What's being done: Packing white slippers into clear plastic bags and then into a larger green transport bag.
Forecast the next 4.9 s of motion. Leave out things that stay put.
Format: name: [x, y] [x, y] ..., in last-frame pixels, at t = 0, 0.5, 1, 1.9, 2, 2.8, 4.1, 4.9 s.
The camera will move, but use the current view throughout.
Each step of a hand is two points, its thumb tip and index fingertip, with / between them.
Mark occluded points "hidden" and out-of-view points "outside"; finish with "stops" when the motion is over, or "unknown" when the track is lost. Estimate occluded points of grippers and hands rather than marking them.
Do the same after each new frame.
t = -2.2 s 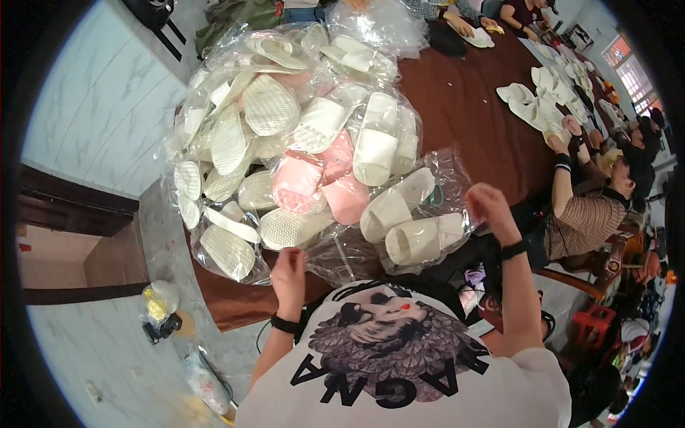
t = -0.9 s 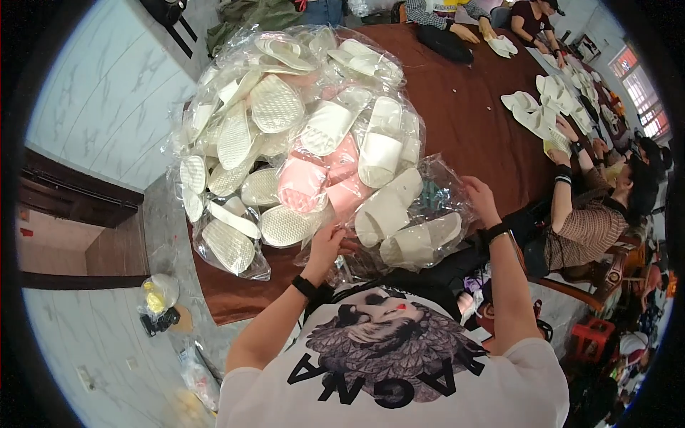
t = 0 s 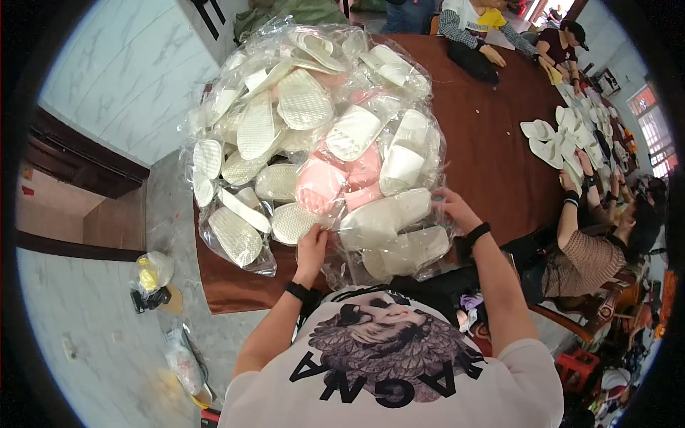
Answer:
pair of white slippers: [394, 230] [394, 229] [459, 170] [515, 134] stops
clear plastic bag: [387, 235] [368, 247] [363, 238] [382, 238] [378, 240] [390, 247] hidden hidden
pair of white slippers: [402, 152] [402, 152] [402, 152] [396, 156] [392, 158] [457, 146] [369, 231] [367, 229]
clear plastic bag: [398, 147] [398, 147] [398, 147] [394, 150] [389, 152] [466, 134] [371, 234] [368, 232]
left hand: [326, 232]/[326, 230] [303, 256]/[302, 252] [296, 251]/[294, 251] [338, 267]/[345, 252] [343, 268]/[352, 254] [348, 264]/[351, 240] [319, 238]/[324, 243] [315, 237]/[325, 236]
right hand: [434, 205]/[432, 201] [436, 201]/[431, 198] [518, 177]/[512, 175] [413, 153]/[413, 149] [411, 154]/[411, 151] [507, 129]/[500, 132] [404, 221]/[410, 204] [406, 212]/[409, 201]

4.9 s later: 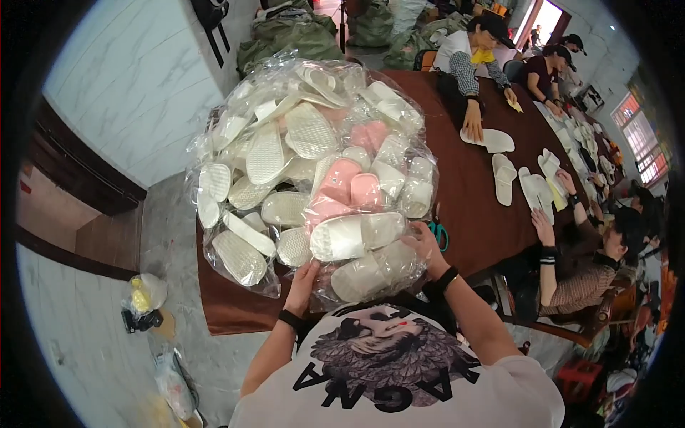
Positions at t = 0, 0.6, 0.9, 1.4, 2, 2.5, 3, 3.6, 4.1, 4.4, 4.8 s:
pair of white slippers: [367, 255] [371, 257] [369, 257] [373, 251] [375, 250] [375, 248] [384, 244] [438, 209] [483, 168] [490, 171] [490, 171]
bagged pair of pink slippers: [342, 193] [342, 193] [342, 193] [342, 193] [342, 193] [342, 193] [342, 193] [342, 193] [342, 193] [354, 199] [429, 159]
left hand: [316, 263]/[326, 262] [322, 264]/[330, 260] [322, 266]/[331, 266] [326, 259]/[333, 256] [332, 266]/[335, 268] [322, 262]/[330, 263] [318, 253]/[328, 259] [300, 254]/[312, 262] [306, 260]/[316, 264] [308, 266]/[314, 270] [306, 266]/[311, 269]
right hand: [402, 239]/[405, 228] [405, 243]/[403, 232] [402, 237]/[404, 240] [409, 233]/[411, 223] [403, 228]/[399, 224] [405, 226]/[403, 222] [416, 222]/[412, 215] [473, 198]/[471, 194] [463, 178]/[465, 168] [421, 180]/[420, 172] [472, 123]/[470, 120]

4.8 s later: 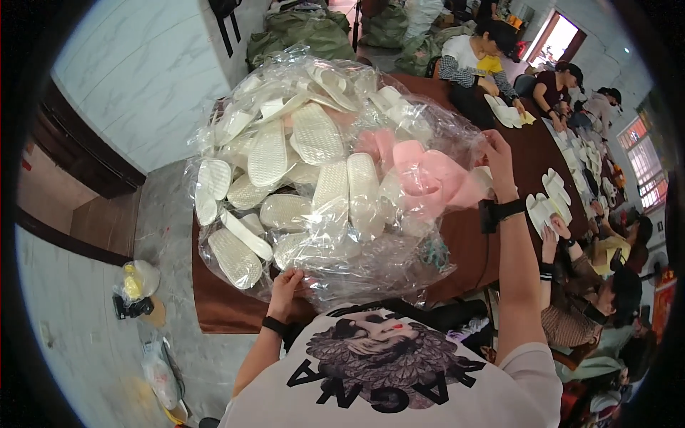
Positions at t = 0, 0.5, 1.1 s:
clear plastic bag: [369, 271] [364, 276] [351, 292]
bagged pair of pink slippers: [437, 180] [427, 153] [365, 242]
right hand: [482, 141]/[480, 138] [537, 168]/[534, 155] [447, 235]/[453, 229]

